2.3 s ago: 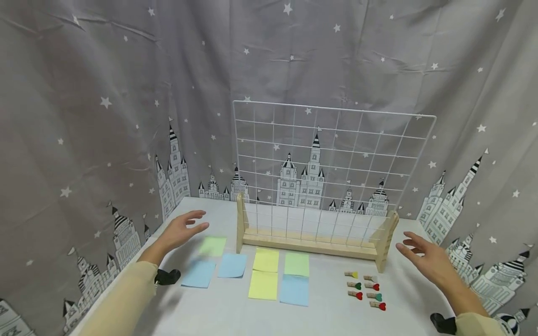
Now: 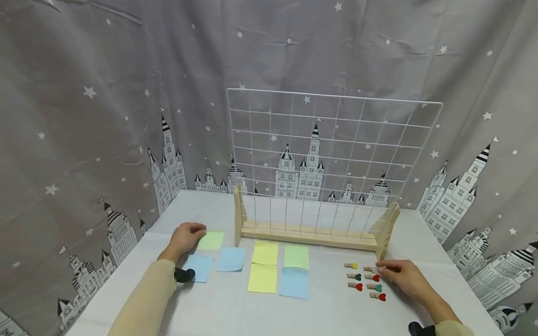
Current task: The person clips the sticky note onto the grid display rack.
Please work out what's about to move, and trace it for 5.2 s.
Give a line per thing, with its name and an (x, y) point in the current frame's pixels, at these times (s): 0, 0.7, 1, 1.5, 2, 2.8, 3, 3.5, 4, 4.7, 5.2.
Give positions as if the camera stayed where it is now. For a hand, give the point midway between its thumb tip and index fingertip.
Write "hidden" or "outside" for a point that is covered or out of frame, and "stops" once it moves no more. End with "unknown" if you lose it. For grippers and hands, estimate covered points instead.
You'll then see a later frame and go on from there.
green sticky note: (211, 241) (211, 241) (211, 241) (211, 239) (212, 238) (211, 227) (211, 221) (216, 209) (220, 203) (232, 198) (242, 194)
pale wooden clothespin: (371, 270) (369, 270) (371, 270) (372, 268) (374, 265) (384, 252) (384, 247) (383, 242) (381, 236) (374, 224) (358, 212)
left hand: (195, 229) (195, 230) (195, 231) (194, 228) (195, 226) (193, 213) (194, 207) (198, 194) (202, 188) (215, 182) (222, 179)
right hand: (366, 267) (363, 269) (364, 270) (367, 267) (370, 266) (376, 248) (375, 243) (372, 239) (371, 233) (363, 219) (348, 208)

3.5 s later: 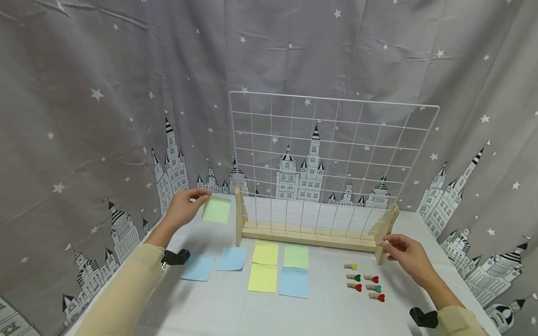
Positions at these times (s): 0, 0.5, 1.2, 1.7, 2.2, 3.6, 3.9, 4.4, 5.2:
green sticky note: (217, 209) (221, 203) (233, 198) (242, 194) (248, 189) (273, 173) (274, 170) (275, 164) (277, 154)
pale wooden clothespin: (382, 243) (380, 236) (373, 224) (357, 212) (344, 196) (300, 164) (292, 158) (288, 147) (284, 137)
left hand: (200, 194) (204, 188) (217, 182) (224, 179) (230, 174) (252, 158) (255, 155) (255, 149) (257, 140)
right hand: (371, 240) (370, 234) (362, 219) (347, 209) (333, 194) (290, 161) (284, 156) (279, 144) (274, 135)

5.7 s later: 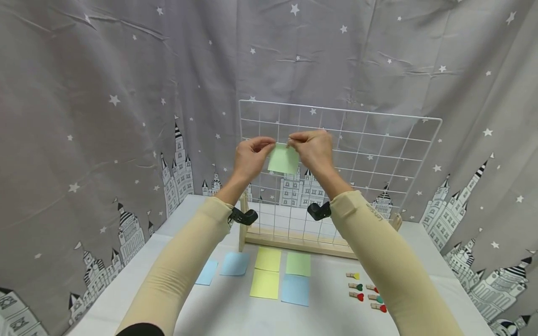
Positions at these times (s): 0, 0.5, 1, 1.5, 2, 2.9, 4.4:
left hand: (265, 144) (266, 144) (266, 144) (264, 143) (261, 147) (251, 162) (235, 179)
right hand: (279, 141) (276, 142) (276, 139) (277, 138) (285, 140) (303, 157) (334, 192)

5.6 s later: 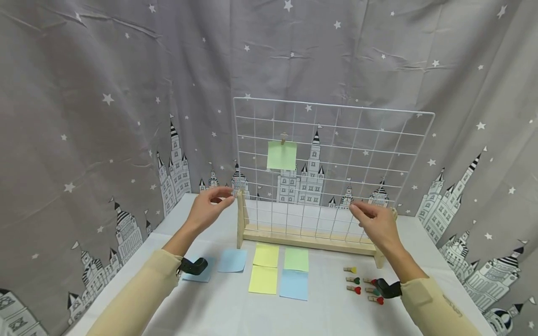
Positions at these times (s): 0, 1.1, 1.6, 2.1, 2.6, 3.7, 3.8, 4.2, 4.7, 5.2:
left hand: (224, 194) (217, 209) (213, 213) (208, 222) (204, 229) (193, 247) (192, 249) (191, 253) (191, 255) (189, 257)
right hand: (342, 206) (348, 218) (350, 223) (355, 232) (357, 240) (361, 258) (361, 260) (363, 266) (364, 267) (367, 274)

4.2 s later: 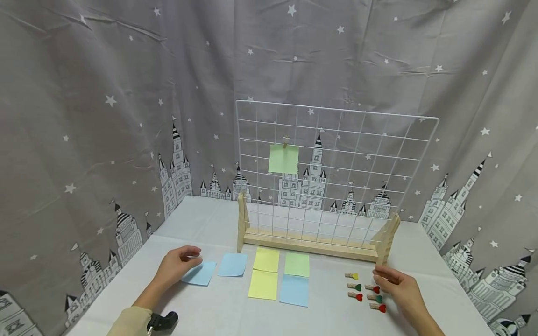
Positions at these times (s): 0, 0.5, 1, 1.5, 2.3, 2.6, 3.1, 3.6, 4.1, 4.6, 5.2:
blue sticky note: (199, 273) (199, 273) (199, 273) (199, 273) (200, 274) (200, 274) (201, 272) (200, 271) (200, 264) (203, 258) (212, 247)
red heart clothespin: (373, 288) (373, 288) (373, 288) (373, 288) (373, 287) (374, 285) (375, 282) (378, 281) (378, 277) (383, 273) (380, 268)
left hand: (191, 256) (191, 258) (189, 260) (188, 262) (187, 260) (188, 259) (187, 257) (185, 256) (184, 250) (185, 245) (195, 233)
right hand: (365, 271) (366, 272) (369, 280) (367, 285) (366, 287) (367, 285) (367, 281) (369, 278) (368, 276) (370, 269) (368, 264)

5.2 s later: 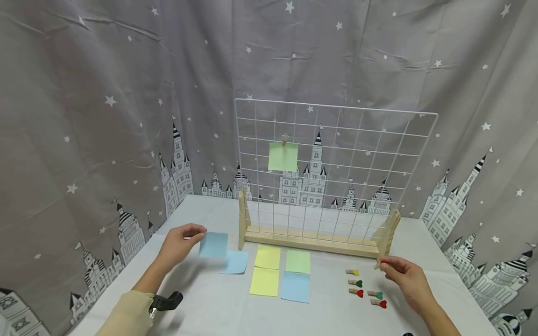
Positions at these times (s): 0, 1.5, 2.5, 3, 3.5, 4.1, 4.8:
blue sticky note: (214, 245) (258, 229) (284, 221) (294, 213) (303, 210) (311, 203) (316, 195)
red heart clothespin: (380, 264) (363, 235) (357, 214) (354, 203) (353, 196) (351, 187) (348, 178)
left hand: (196, 231) (240, 214) (267, 204) (276, 197) (285, 194) (293, 186) (297, 178)
right hand: (368, 261) (353, 232) (349, 212) (344, 201) (345, 194) (343, 185) (341, 176)

